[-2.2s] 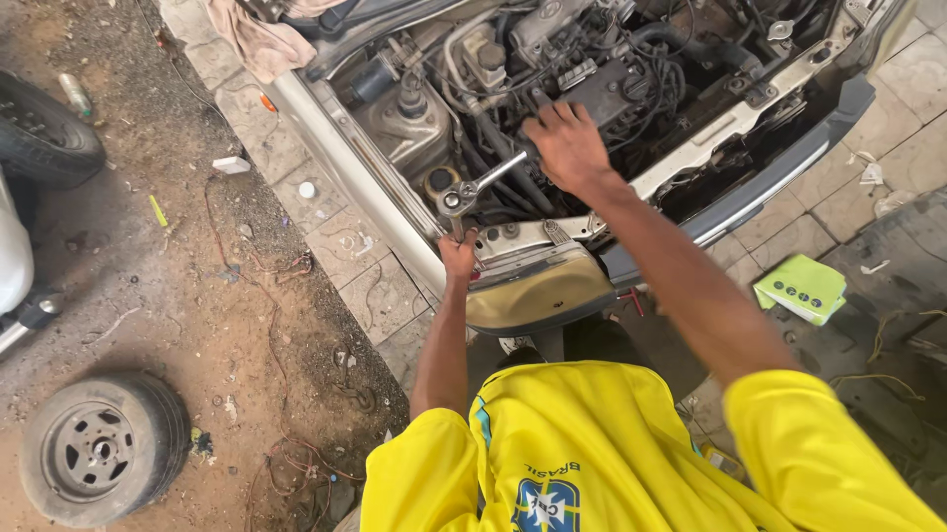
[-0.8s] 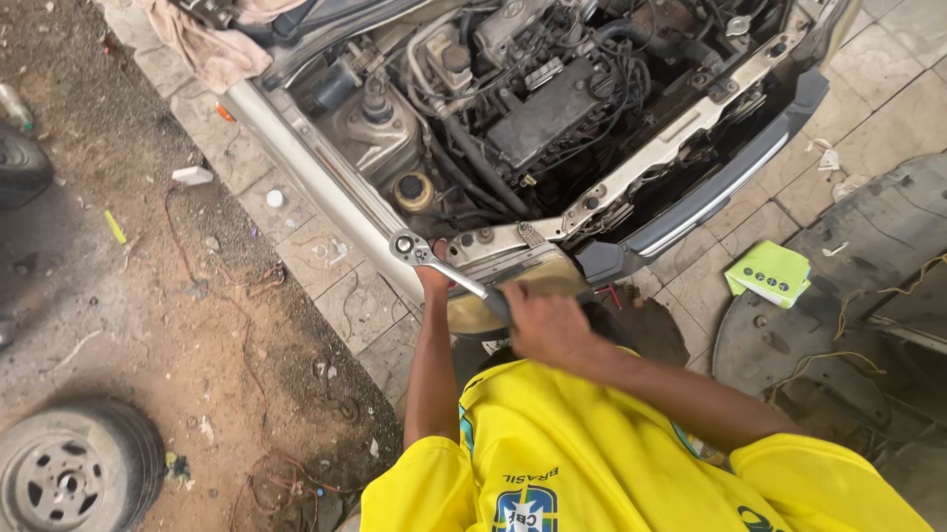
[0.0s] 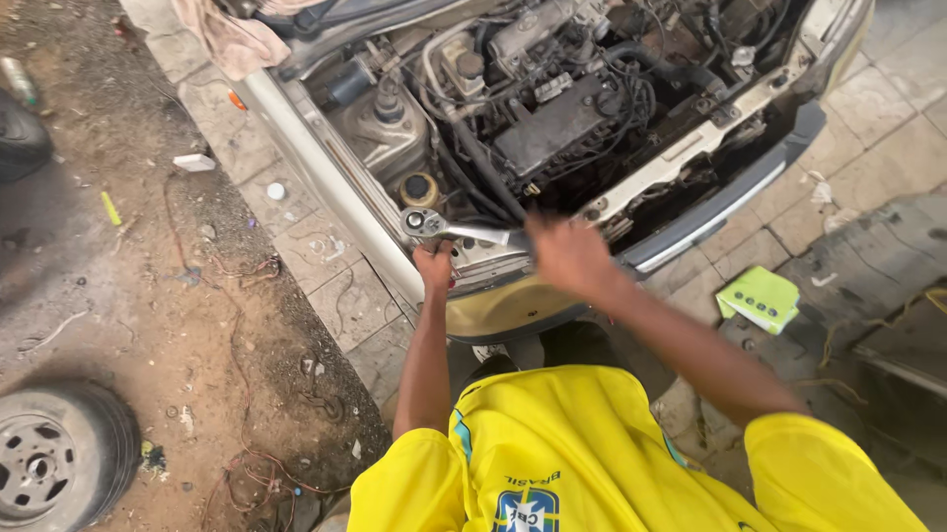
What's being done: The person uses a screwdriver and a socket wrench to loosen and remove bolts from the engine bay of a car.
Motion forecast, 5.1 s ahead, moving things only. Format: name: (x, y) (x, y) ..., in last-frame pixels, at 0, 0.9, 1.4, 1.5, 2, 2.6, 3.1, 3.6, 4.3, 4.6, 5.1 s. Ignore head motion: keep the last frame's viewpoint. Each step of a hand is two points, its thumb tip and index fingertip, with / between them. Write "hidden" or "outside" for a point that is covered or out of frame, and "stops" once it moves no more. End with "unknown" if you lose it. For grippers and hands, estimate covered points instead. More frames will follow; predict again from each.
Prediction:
chrome ratchet socket wrench with black grip and extension bar: (465, 232) (452, 211) (471, 253) (484, 224) (452, 260) (471, 200) (483, 272) (466, 207) (560, 374) (621, 362) (757, 288)
left hand: (447, 241)/(448, 247) (446, 239)/(446, 246) (451, 251)/(447, 248) (453, 252)/(449, 253) (445, 252)/(445, 251) (455, 252)/(454, 259) (454, 246)/(458, 252) (454, 253)/(458, 250) (516, 273)/(502, 284) (561, 275)/(548, 281) (673, 218)/(661, 224)
right hand: (539, 259)/(538, 229) (523, 193)/(516, 165) (541, 264)/(546, 231) (554, 201)/(542, 169) (524, 300)/(528, 266) (537, 165)/(527, 141) (541, 330)/(546, 308) (543, 186)/(538, 157) (595, 418)/(609, 392) (661, 404)/(674, 384) (844, 334)/(851, 307)

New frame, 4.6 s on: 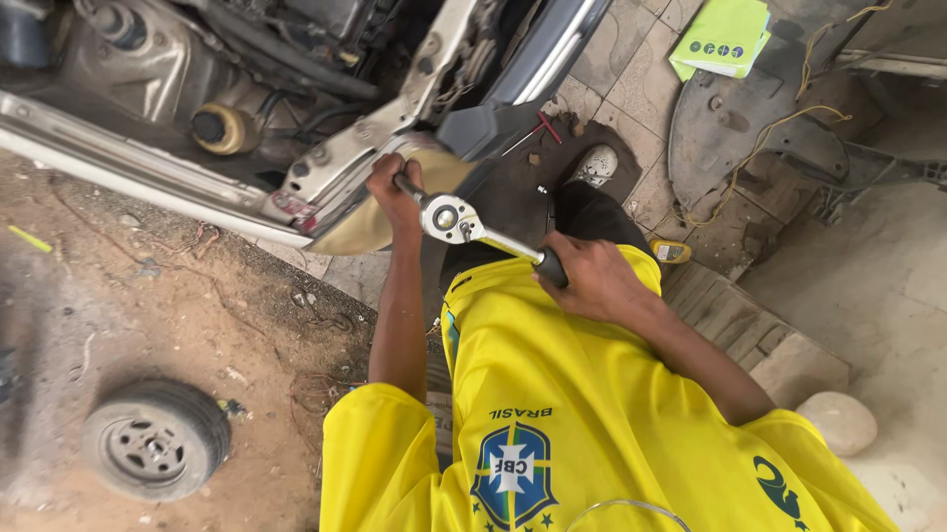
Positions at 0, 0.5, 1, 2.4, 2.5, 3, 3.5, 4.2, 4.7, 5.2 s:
chrome ratchet socket wrench with black grip and extension bar: (497, 239) (618, 80) outside outside outside outside outside outside outside outside
left hand: (410, 161)/(396, 178) (507, 18)/(493, 36) outside outside outside outside outside outside outside outside
right hand: (536, 277)/(545, 249) (711, 111)/(716, 69) outside outside outside outside outside outside outside outside

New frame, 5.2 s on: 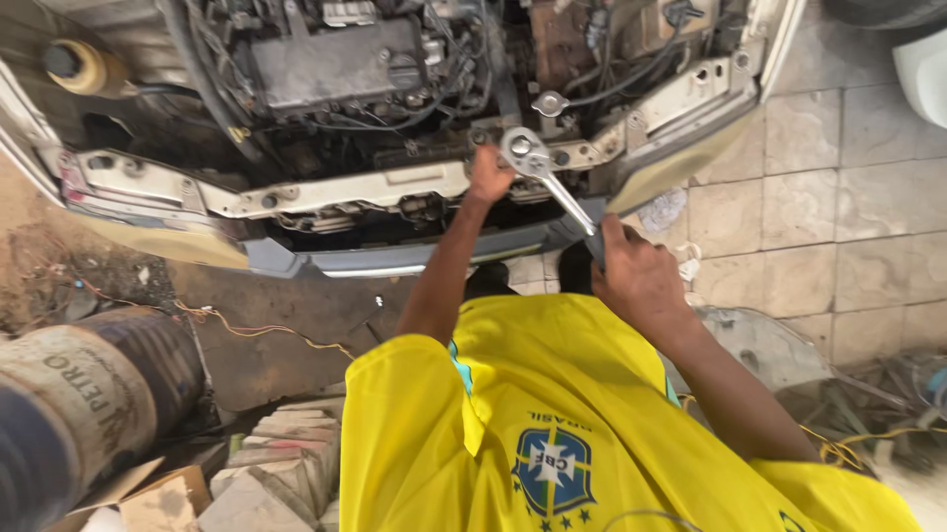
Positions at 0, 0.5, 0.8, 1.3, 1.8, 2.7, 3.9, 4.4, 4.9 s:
chrome ratchet socket wrench with black grip and extension bar: (558, 191) (555, 191) (557, 187) (573, 165) (570, 110) (568, 153) (569, 115) (531, 170) (543, 136)
left hand: (522, 158)/(515, 150) (507, 161)/(514, 150) (506, 159)/(509, 154) (511, 155)/(503, 159) (510, 155)/(507, 157) (505, 154)/(504, 148) (507, 154)/(497, 168) (497, 151)/(495, 154) (499, 152)/(497, 152)
right hand: (598, 265)/(609, 225) (601, 248)/(601, 219) (608, 244)/(606, 218) (646, 194)/(624, 176) (625, 83)/(625, 59) (641, 132)/(628, 122) (631, 120)/(628, 102) (567, 241)/(583, 203) (618, 146)/(610, 124)

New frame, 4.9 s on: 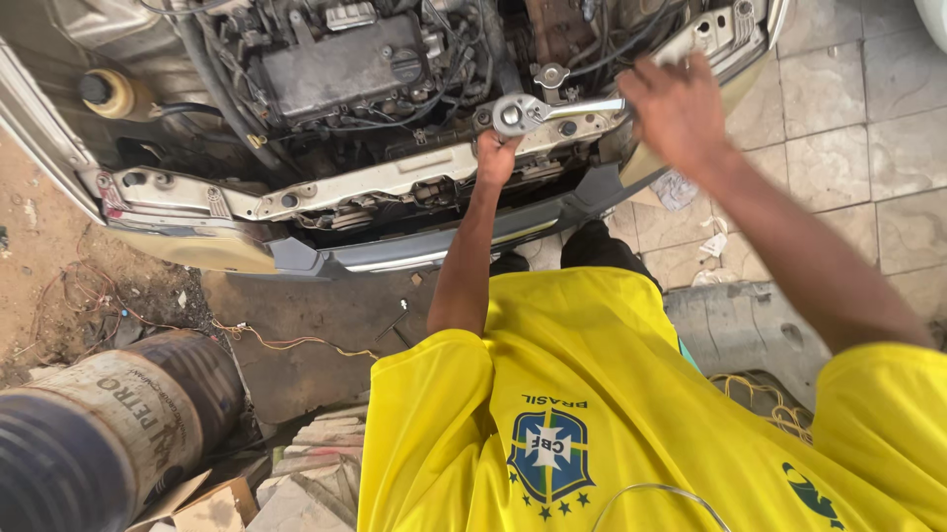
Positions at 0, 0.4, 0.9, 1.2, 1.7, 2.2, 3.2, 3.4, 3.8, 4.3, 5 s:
chrome ratchet socket wrench with black grip and extension bar: (567, 109) (559, 81) (562, 106) (559, 54) (529, 145) (552, 66) (552, 79) (529, 122) (548, 111) (532, 120) (538, 66)
left hand: (523, 132)/(521, 132) (522, 122)/(515, 138) (517, 122)/(514, 125) (518, 119)/(512, 135) (512, 122)/(504, 121) (514, 125)/(509, 130) (515, 127)/(511, 130) (509, 125)/(508, 127) (511, 133)/(506, 128) (507, 135)/(503, 130) (509, 131)/(508, 137)
right hand: (647, 109)/(635, 86) (649, 92)/(646, 70) (650, 135)/(647, 103) (633, 38)/outside (616, 202)/(617, 164) (642, 64)/(643, 25) (652, 77)/(649, 34) (620, 174)/(626, 128) (666, 104)/(655, 84) (646, 135)/(647, 113) (652, 48)/(655, 1)

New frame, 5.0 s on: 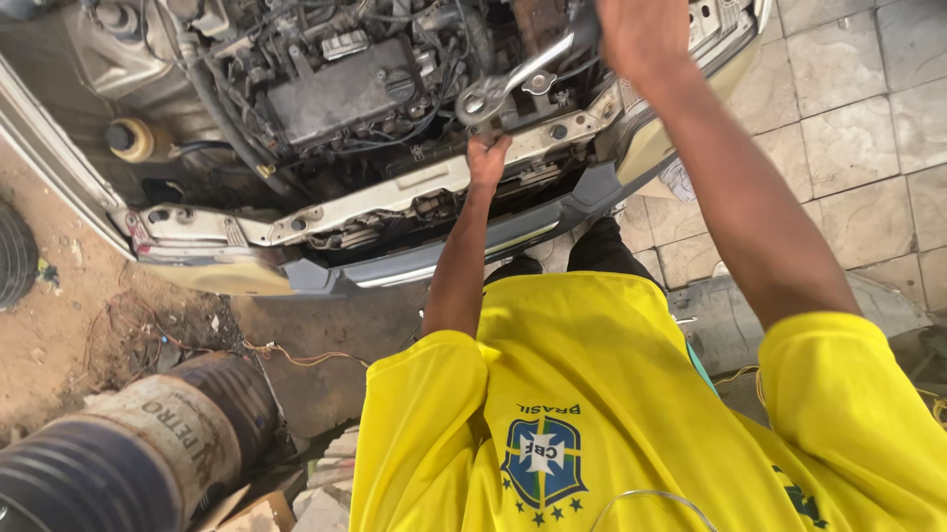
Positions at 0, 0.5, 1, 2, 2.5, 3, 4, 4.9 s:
chrome ratchet socket wrench with black grip and extension bar: (522, 72) (535, 141) (516, 85) (525, 98) (516, 147) (511, 98) (507, 95) (531, 77)
right hand: (626, 45)/outside (621, 199)/(628, 158) (631, 59)/(630, 37) (638, 126)/(633, 93) (603, 201)/(601, 169) (605, 92)/(602, 57) (599, 90)/(587, 45) (603, 47)/(603, 30)

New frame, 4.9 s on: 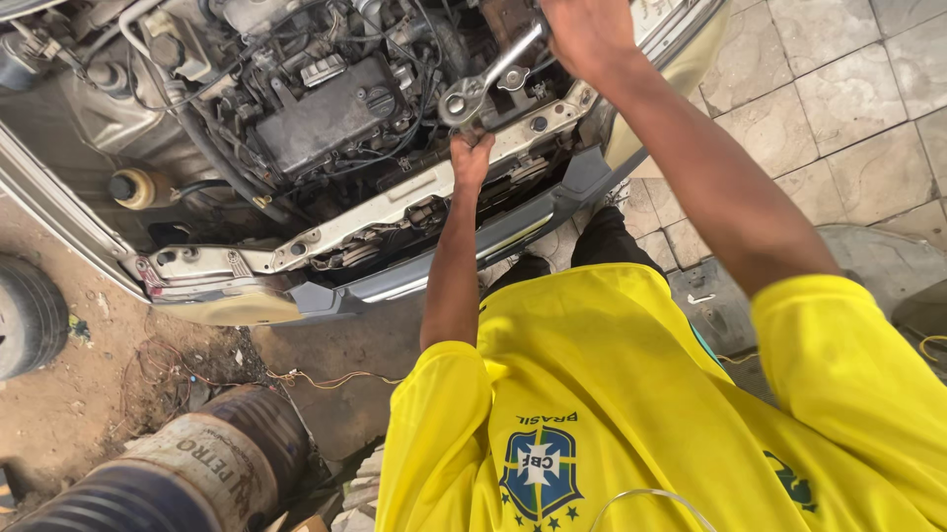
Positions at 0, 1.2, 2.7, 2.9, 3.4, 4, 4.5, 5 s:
chrome ratchet socket wrench with black grip and extension bar: (500, 65) (490, 85) (699, 191) (681, 186) (603, 122) (554, 122) (512, 147) (512, 88)
left hand: (489, 135)/(488, 145) (481, 124)/(483, 129) (477, 172)/(476, 156) (477, 165)/(477, 143) (498, 155)/(498, 131) (499, 153)/(495, 130) (494, 139)/(485, 123) (489, 135)/(481, 129)
right hand: (563, 25)/(560, 8) (568, 73)/(571, 38) (690, 268)/(717, 283) (670, 255)/(698, 262) (609, 190)/(636, 177) (571, 212)/(602, 198) (580, 192)/(562, 157) (568, 51)/(544, 29)

